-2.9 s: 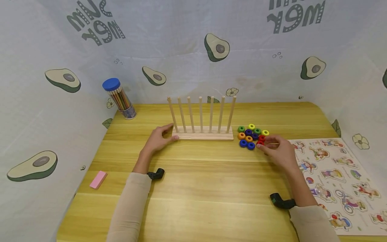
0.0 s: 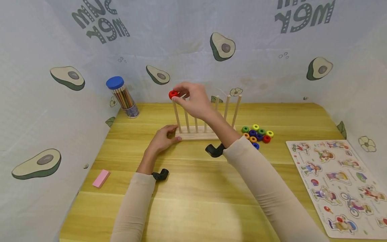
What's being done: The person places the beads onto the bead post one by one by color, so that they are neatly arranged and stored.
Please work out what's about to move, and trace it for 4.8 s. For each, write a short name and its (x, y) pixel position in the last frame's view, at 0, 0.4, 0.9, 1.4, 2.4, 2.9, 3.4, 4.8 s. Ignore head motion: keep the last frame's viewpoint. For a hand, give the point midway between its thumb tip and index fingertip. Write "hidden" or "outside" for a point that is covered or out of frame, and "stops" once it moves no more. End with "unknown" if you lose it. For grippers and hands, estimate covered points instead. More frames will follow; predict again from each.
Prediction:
red ring bead: (174, 95) (174, 98) (180, 131) stops
red ring bead: (266, 139) (266, 139) (266, 139) (266, 139) (266, 139) (266, 139) (268, 138) (249, 110)
right hand: (179, 94) (179, 98) (187, 96) (228, 98) (276, 128) (276, 134) (275, 138) (258, 109)

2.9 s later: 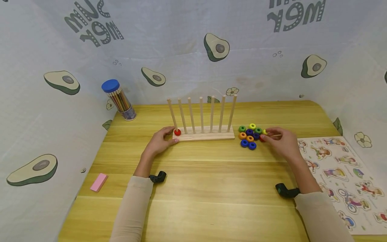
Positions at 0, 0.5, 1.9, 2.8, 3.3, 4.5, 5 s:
red ring bead: (262, 138) (264, 136) (244, 110) (184, 96) (172, 95) (177, 129) (177, 129)
right hand: (272, 133) (271, 136) (252, 109) (189, 95) (176, 95) (210, 95) (257, 108)

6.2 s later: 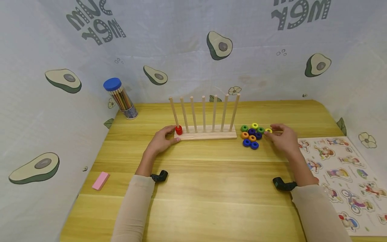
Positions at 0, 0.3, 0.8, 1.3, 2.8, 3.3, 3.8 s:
yellow ring bead: (268, 131) (269, 131) (269, 129) (271, 114) (196, 92) (181, 96) (187, 132)
right hand: (276, 128) (276, 130) (277, 128) (280, 112) (202, 93) (187, 95) (188, 97)

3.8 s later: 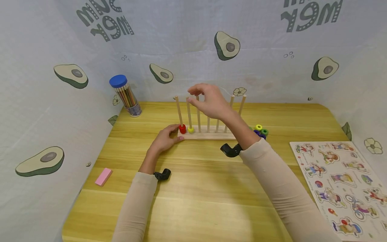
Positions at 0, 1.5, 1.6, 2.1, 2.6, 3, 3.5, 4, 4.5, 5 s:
yellow ring bead: (259, 127) (259, 127) (259, 127) (259, 127) (259, 128) (259, 127) (264, 118) (264, 98) (226, 91) (192, 94)
right hand: (195, 96) (270, 112) (270, 115) (268, 122) (267, 127) (267, 127) (272, 118) (272, 99) (234, 91) (198, 94)

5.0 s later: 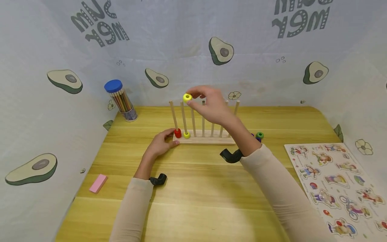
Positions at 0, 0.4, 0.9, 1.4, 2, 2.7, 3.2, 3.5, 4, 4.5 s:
yellow ring bead: (187, 98) (180, 99) (181, 101) (186, 132) stops
right hand: (193, 98) (186, 98) (187, 100) (194, 99) (245, 98) (268, 124) (269, 131) (269, 133) (268, 135) (268, 129)

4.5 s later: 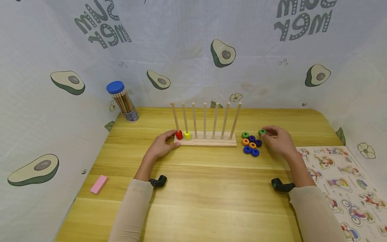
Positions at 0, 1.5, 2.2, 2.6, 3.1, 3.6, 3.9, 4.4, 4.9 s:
green ring bead: (262, 132) (201, 100) (193, 103) (196, 137) stops
right hand: (270, 131) (207, 100) (199, 102) (200, 102) (220, 99) (254, 104) (257, 115) (255, 127) (254, 131)

